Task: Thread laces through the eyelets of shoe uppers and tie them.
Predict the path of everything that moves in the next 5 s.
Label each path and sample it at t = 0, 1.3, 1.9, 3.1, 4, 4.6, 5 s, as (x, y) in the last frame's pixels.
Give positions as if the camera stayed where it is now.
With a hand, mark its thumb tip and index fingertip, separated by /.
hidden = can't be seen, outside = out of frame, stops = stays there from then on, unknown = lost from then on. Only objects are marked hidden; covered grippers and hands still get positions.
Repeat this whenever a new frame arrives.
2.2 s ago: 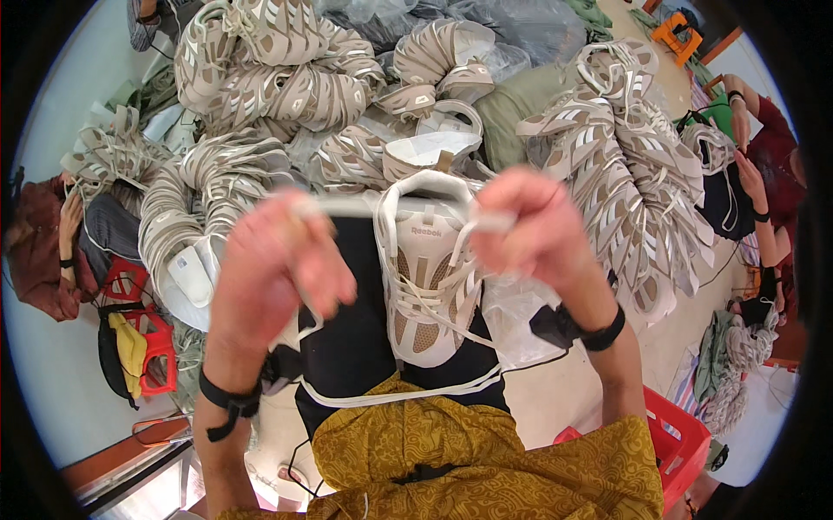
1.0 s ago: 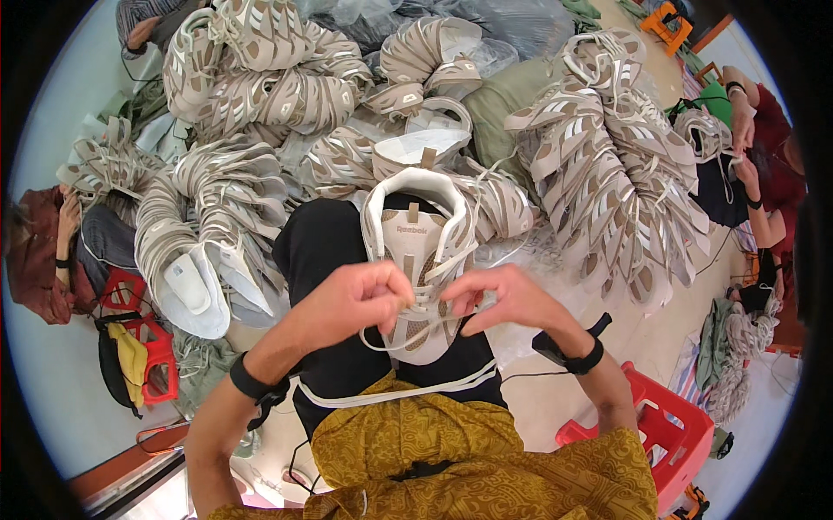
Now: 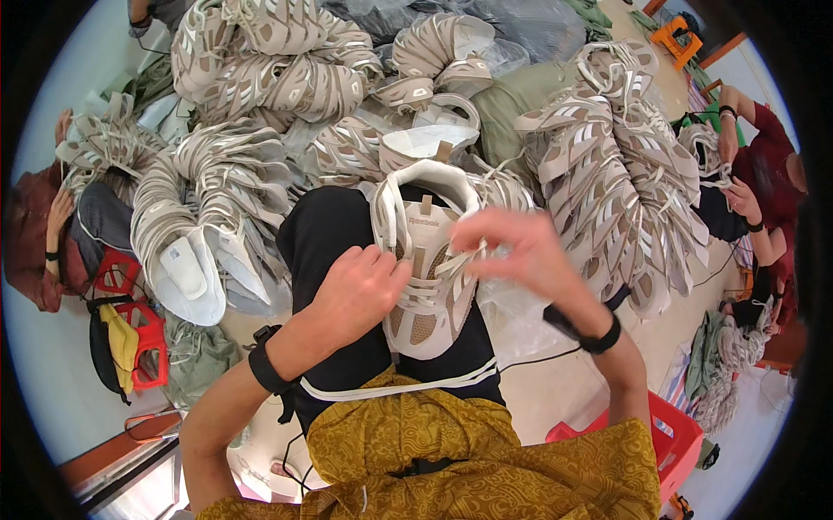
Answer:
flat off-white shoelace: (445, 268) (386, 283) (411, 352) (377, 349) (391, 263) (404, 269) (412, 279)
left hand: (390, 283)/(401, 268) (354, 312)/(347, 301) (463, 422)/(452, 394) outside (308, 273)/(311, 247) (432, 289)/(419, 284) (421, 307)/(409, 303)
right hand: (478, 258)/(462, 220) (428, 284)/(401, 259) (401, 332)/(384, 313) (397, 352)/(387, 337) (443, 275)/(420, 262) (454, 240)/(441, 222) (439, 242)/(428, 225)

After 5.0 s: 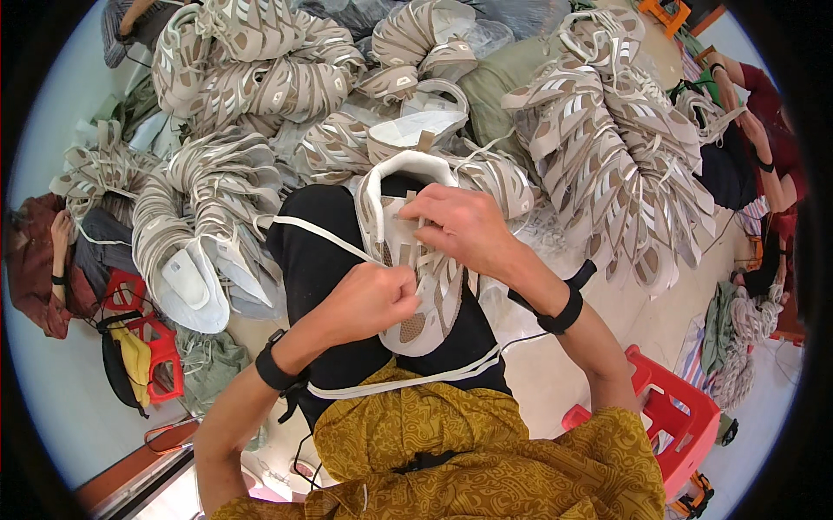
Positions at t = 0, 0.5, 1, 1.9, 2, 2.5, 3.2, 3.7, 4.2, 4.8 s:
beige Reebok shoe upper: (411, 248) (407, 249) (407, 248) (408, 254) (415, 253) (418, 245) (436, 259) (415, 233) stops
flat off-white shoelace: (400, 270) (424, 299) (406, 353) (417, 317) (429, 314) (402, 314) (394, 273) (339, 245) (363, 251) (356, 244)
left hand: (411, 298)/(399, 295) (446, 490)/(447, 477) outside (449, 493)/(441, 481) (438, 497)/(436, 483) (440, 512)/(443, 499) (129, 108)/(147, 92) (223, 170)/(207, 181) (372, 292)/(374, 279) (378, 282)/(383, 262)
right hand: (422, 230)/(409, 214) (420, 226)/(406, 206) (426, 332)/(398, 328) (494, 347)/(490, 338) (497, 316)/(495, 304) (503, 365)/(493, 358) (460, 224)/(454, 190) (381, 293)/(385, 282) (397, 289)/(398, 278) (402, 278)/(393, 260)

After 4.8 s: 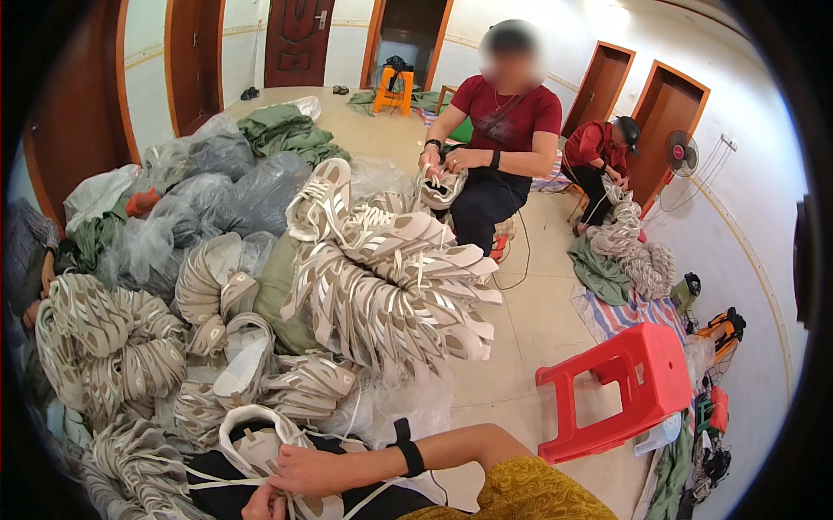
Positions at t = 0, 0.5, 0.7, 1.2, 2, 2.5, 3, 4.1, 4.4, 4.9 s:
flat off-white shoelace: (247, 482) (230, 483) (232, 481) (257, 476) (239, 484) (242, 483) (246, 487) (281, 485) (293, 493) (283, 492)
left hand: (278, 498)/(272, 485) (280, 494)/(274, 488) (281, 492)/(276, 487) (303, 494)/(297, 493) (296, 516)/(292, 515) (281, 513)/(282, 500) outside/(315, 506) outside (295, 513)/outside outside
right hand: (291, 488)/(277, 480) (284, 489)/(273, 484) (278, 487)/(264, 483) (315, 488)/(279, 479) (283, 493)/(268, 492) (280, 492)/(263, 489) (277, 504)/(260, 497) (313, 508)/(294, 515) outside outside/(280, 513)

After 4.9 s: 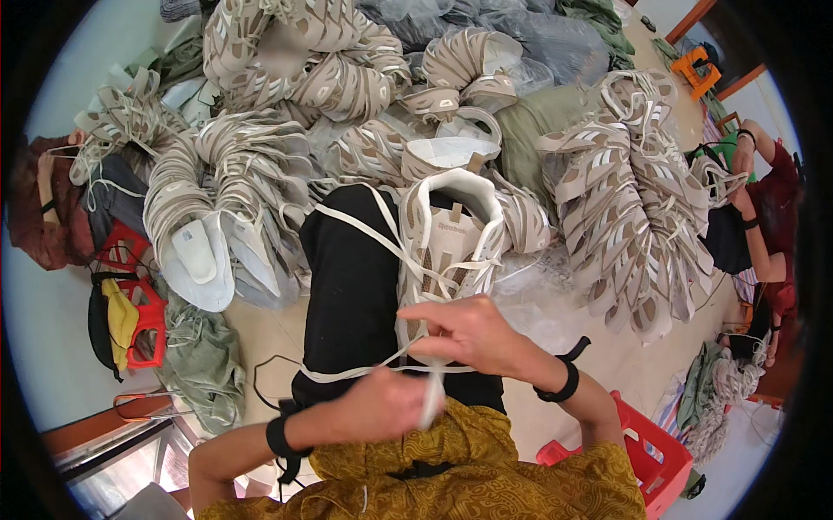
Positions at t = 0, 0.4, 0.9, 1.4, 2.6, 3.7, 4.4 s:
beige Reebok shoe upper: (448, 263) (453, 254) (463, 251) (444, 262) (446, 265) (445, 264) (455, 261)
flat off-white shoelace: (436, 292) (432, 296) (439, 306) (431, 303) (424, 271) (409, 279) (419, 269)
left hand: (431, 414)/(432, 405) (446, 429)/(431, 424) (445, 291)/(438, 308) (395, 482)/(382, 475) (442, 316)/(422, 312) (418, 330)/(421, 321) (444, 317)/(444, 305)
right hand: (418, 345)/(408, 311) (428, 338)/(415, 333) (436, 464)/(409, 469) (422, 381)/(409, 351) (456, 258)/(437, 216) (446, 297)/(423, 278) (459, 307)/(442, 276)

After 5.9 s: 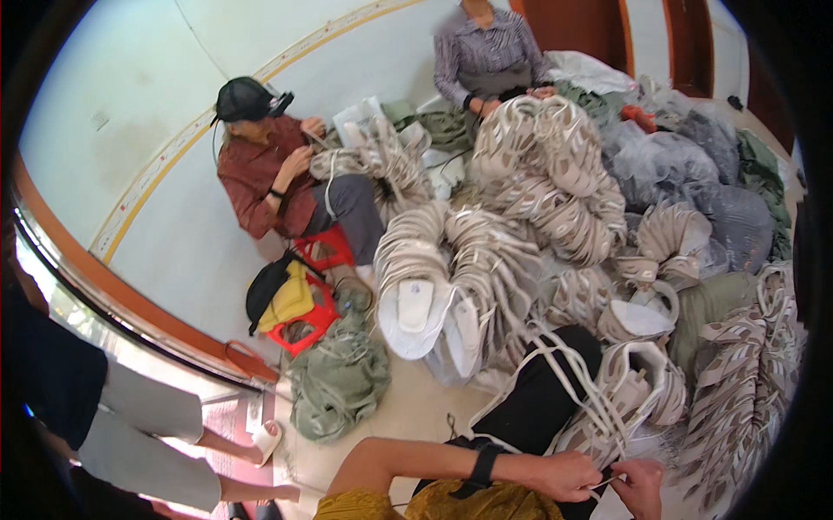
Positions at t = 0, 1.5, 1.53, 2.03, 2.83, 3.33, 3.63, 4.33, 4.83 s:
beige Reebok shoe upper: (622, 403) (609, 406) (609, 406) (605, 408) (604, 405) (604, 407) (603, 407) (614, 405) (622, 403)
flat off-white shoelace: (603, 416) (605, 416) (605, 417) (605, 421) (613, 419) (614, 420) (610, 419) (611, 420) (603, 391)
left hand: (582, 493)/(579, 485) outside outside outside outside outside outside outside (514, 272)/(539, 283)
right hand: (612, 477)/(615, 465) (600, 469)/(604, 466) (602, 476)/(606, 474) (622, 497)/(629, 490) outside (659, 450)/(665, 443) (680, 490)/(683, 485) outside/(685, 509) (661, 417)/(679, 379)

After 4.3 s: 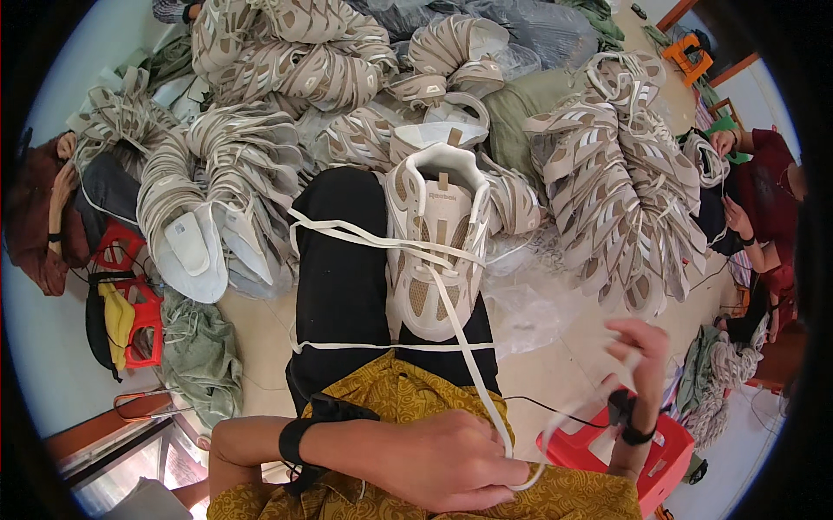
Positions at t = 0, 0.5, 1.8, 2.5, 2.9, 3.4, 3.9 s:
flat off-white shoelace: (439, 261) (370, 240) (424, 260) (467, 264) (447, 259) (401, 253) (419, 262)
left hand: (501, 501)/(494, 487) (140, 163)/(183, 152) (382, 252)/(400, 228) (385, 252)/(401, 229) (401, 255)/(414, 242) (217, 195)/(226, 175) (399, 284)/(400, 253)
right hand: (612, 349)/(618, 331) (508, 236)/(507, 180) (462, 298)/(435, 258) (725, 278)/(732, 251) (574, 281)/(577, 249) (484, 261)/(484, 257) (506, 208)/(510, 174)

